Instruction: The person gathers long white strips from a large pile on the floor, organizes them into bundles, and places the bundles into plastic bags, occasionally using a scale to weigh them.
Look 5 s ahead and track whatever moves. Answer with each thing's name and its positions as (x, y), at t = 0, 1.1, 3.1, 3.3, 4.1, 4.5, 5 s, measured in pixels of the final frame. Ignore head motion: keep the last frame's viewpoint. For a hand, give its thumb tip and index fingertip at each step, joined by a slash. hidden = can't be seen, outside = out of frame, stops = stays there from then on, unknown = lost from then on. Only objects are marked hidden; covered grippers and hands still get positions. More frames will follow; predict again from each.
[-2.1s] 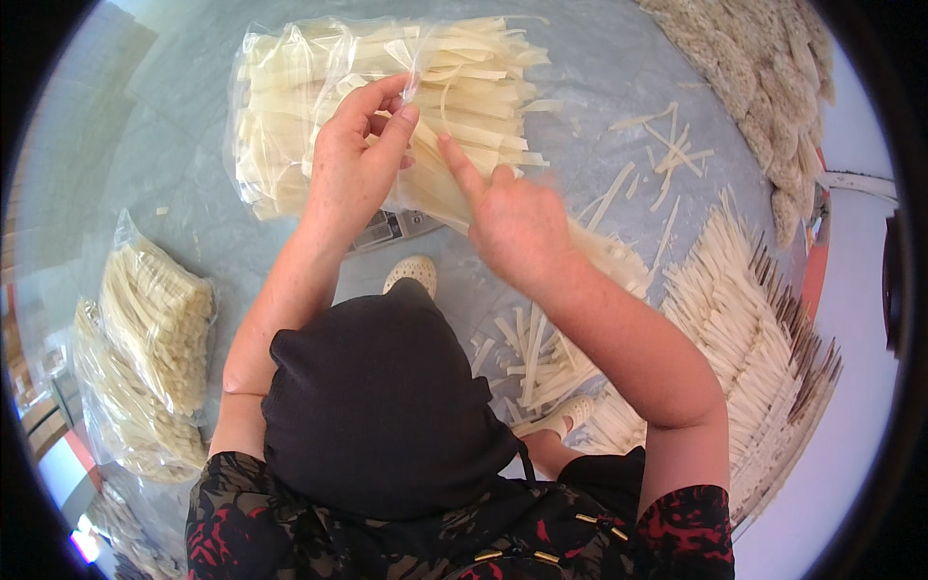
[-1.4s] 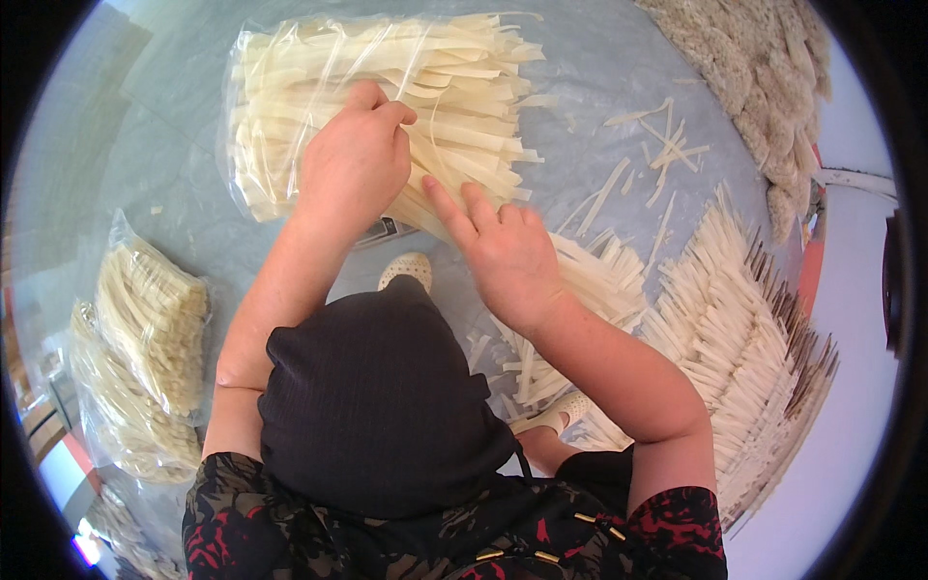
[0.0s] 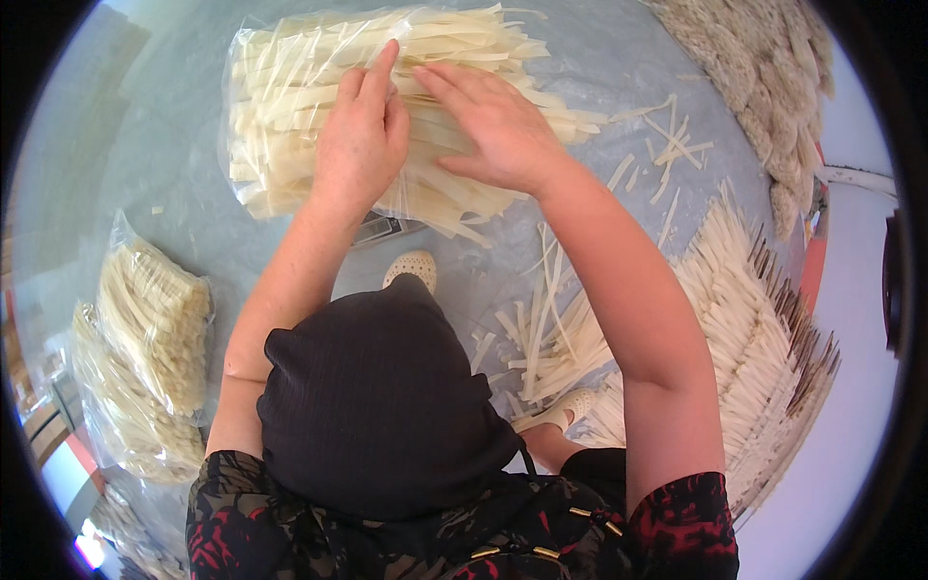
clear plastic bag of white strips: (322, 113) (343, 117) stops
few loose white strips: hidden (550, 307) (550, 307) (543, 313) (560, 278) (579, 276) (527, 274)
left hand: (401, 102)/(398, 52) (407, 133)/(421, 103) (429, 291)/(433, 286) (441, 288)/(444, 284) (500, 269)/(516, 261) (478, 289)/(488, 286) (512, 268)/(506, 281)
right hand: (447, 146)/(431, 79) (580, 106)/(580, 98) (514, 344)/(533, 336) (512, 346)/(525, 338) (534, 300)/(539, 300) (551, 285)/(550, 287) (490, 282)/(488, 280)

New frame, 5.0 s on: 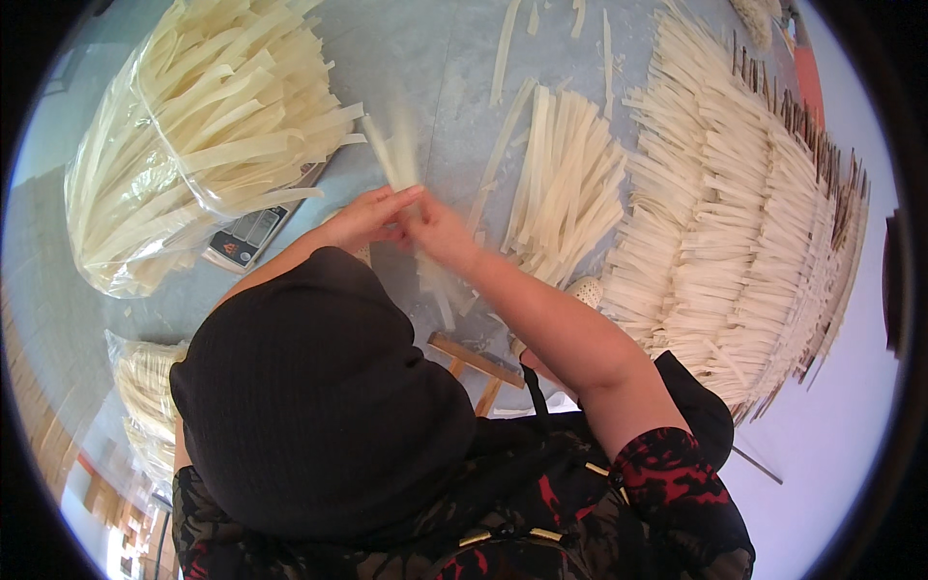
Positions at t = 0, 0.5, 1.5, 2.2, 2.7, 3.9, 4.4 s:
few loose white strips: (406, 196) (383, 188) (407, 187) (416, 197) hidden hidden hidden
bundle of white strips: (566, 181) (566, 181) (560, 188) (471, 175) (455, 195) (449, 187) (444, 193)
left hand: (410, 188)/(420, 201) (398, 186)/(413, 179) (415, 194)/(418, 185) (423, 179)/(426, 165) (433, 178)/(426, 185) (427, 186)/(403, 156) (432, 225)/(424, 171)
right hand: (400, 214)/(404, 209) (457, 227)/(464, 221) (595, 218)/(614, 222) (507, 174)/(541, 145) (474, 201)/(501, 164) (458, 154)/(486, 141) (437, 200)/(483, 140)

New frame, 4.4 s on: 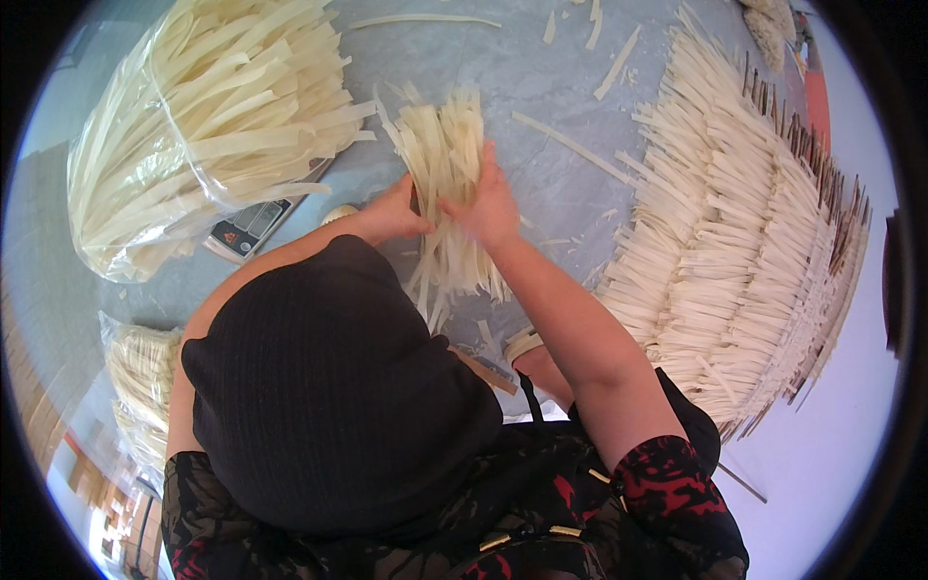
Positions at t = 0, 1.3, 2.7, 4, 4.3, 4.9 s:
bundle of white strips: (450, 196) (549, 196) (603, 220) (681, 387) (606, 378) (595, 296)
bundle of white strips: hidden (462, 192) (451, 204) outside stops
left hand: (437, 227)/(433, 172) (418, 194)/(408, 157) (427, 216)/(467, 200) (592, 414)/(598, 374) (579, 361)/(570, 341) (595, 298)/(561, 210)
right hand: (443, 202)/(494, 146) (535, 191)/(540, 181) (602, 195)/(594, 191) (724, 341)/(705, 273) (613, 360)/(584, 281) (594, 268)/(588, 218)

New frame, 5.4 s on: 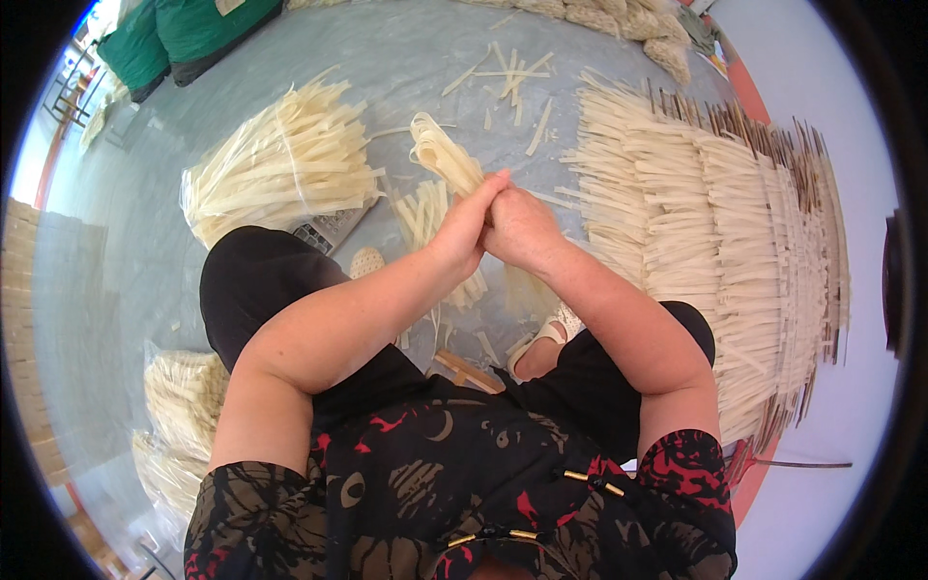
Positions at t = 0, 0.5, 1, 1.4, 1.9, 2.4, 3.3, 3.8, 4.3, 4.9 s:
clear plastic bag of white strips: (249, 177) (249, 177) (249, 177) (249, 177) (249, 177) (249, 177) (249, 177) (236, 192) stops
bundle of white strips: (490, 210) (467, 203) (485, 213) (508, 237) (525, 227) (491, 164) (456, 104) (361, 129) (349, 128) (322, 134)
left hand: (501, 174)/(506, 182) (478, 163)/(490, 166) (488, 169)/(507, 169) (525, 212)/(544, 202) (552, 199)/(561, 198) (483, 103)/(492, 107) (371, 90)/(375, 82) (286, 156)/(275, 157) (265, 154)/(265, 153) (280, 153)/(274, 150)
right hand: (473, 230)/(489, 191) (468, 233)/(492, 168) (507, 175)/(513, 153) (540, 115)/(547, 95) (521, 116)/(515, 100) (471, 173)/(510, 125) (445, 132)/(459, 60) (381, 154)/(360, 98) (374, 141)/(325, 119) (344, 143)/(294, 134)

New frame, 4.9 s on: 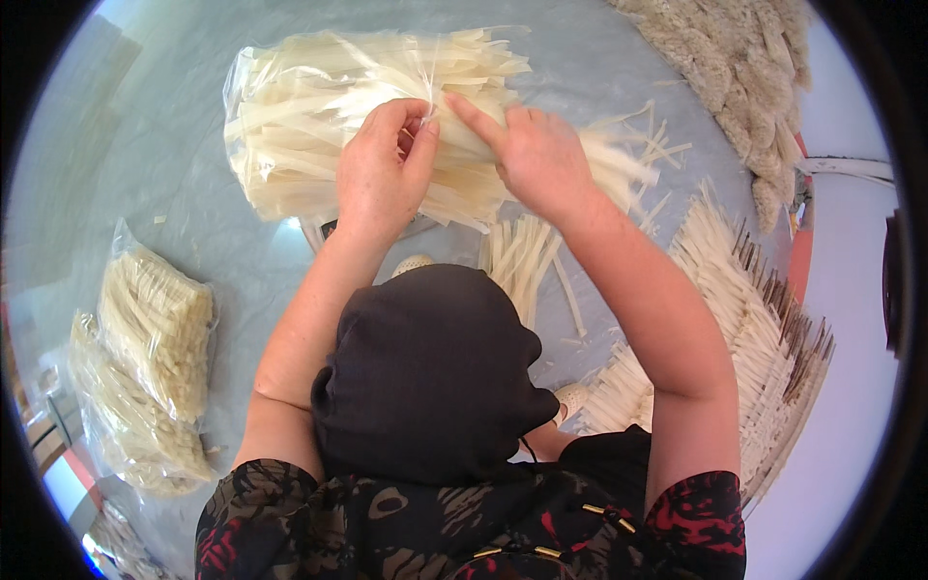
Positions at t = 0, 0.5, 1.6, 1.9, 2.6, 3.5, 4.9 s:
clear plastic bag of white strips: (325, 125) (319, 125) (344, 127) stops
bundle of white strips: (493, 128) (431, 92) hidden hidden hidden hidden hidden
bundle of white strips: (518, 267) (518, 267) (518, 267) (518, 267) (518, 267) (574, 290) (630, 405)
left hand: (434, 127)/(423, 112) (409, 115)/(404, 96) (430, 310)/(434, 307) (435, 305)/(436, 298) (450, 288)/(452, 280) (550, 305)/(559, 280) (649, 431)/(646, 413)
right hand: (511, 156)/(458, 102) (477, 120)/(491, 59) (477, 318)/(473, 329) (467, 332)/(462, 340) (541, 290)/(545, 288) (568, 290)/(567, 271) (761, 305)/(772, 275)

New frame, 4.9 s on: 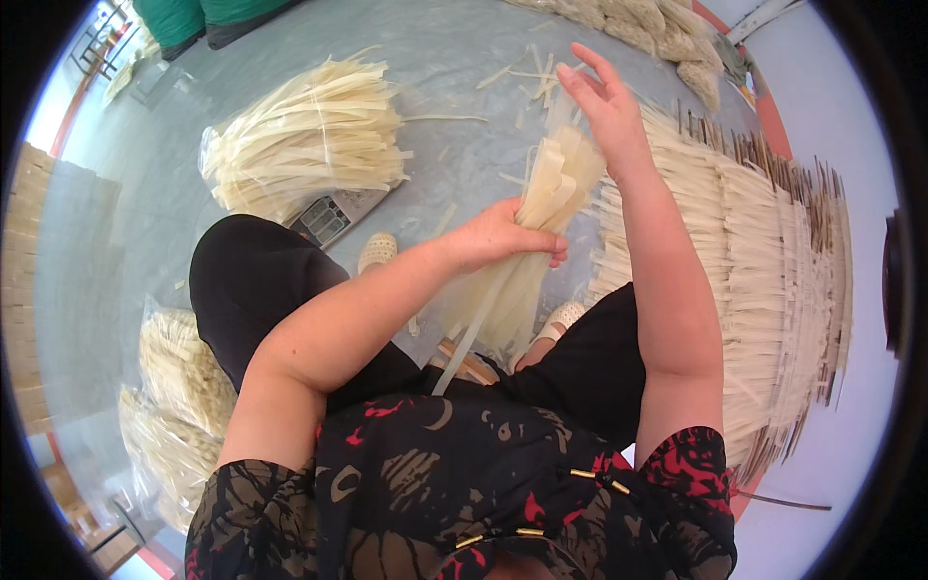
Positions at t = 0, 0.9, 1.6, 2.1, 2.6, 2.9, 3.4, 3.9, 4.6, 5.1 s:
clear plastic bag of white strips: (270, 152) (270, 152) (270, 152) (260, 152) (246, 159) (242, 154) (244, 150) (252, 143) (247, 146) (257, 136)
bundle of white strips: (536, 232) (470, 165) (456, 126) (441, 106) (360, 111) (370, 100) (372, 99) (355, 87) (321, 100) hidden
left hand: (565, 242)/(564, 236) (491, 136)/(498, 131) (430, 77)/(435, 80) (323, 116)/(306, 112) (261, 115)/(263, 117) (286, 95)/(279, 110) (293, 104)/(283, 113) (300, 115)/(291, 112) (300, 105)/(297, 101) (265, 119)/(272, 112)
right hand: (569, 71)/(575, 53) (483, 141)/(493, 88) (457, 153)/(460, 94) (434, 121)/(432, 78) (375, 123)/(355, 92) (382, 98)/(354, 82) (382, 94)/(329, 96) (341, 88)/(308, 96) (351, 99)/(325, 82) (343, 95)/(329, 73)

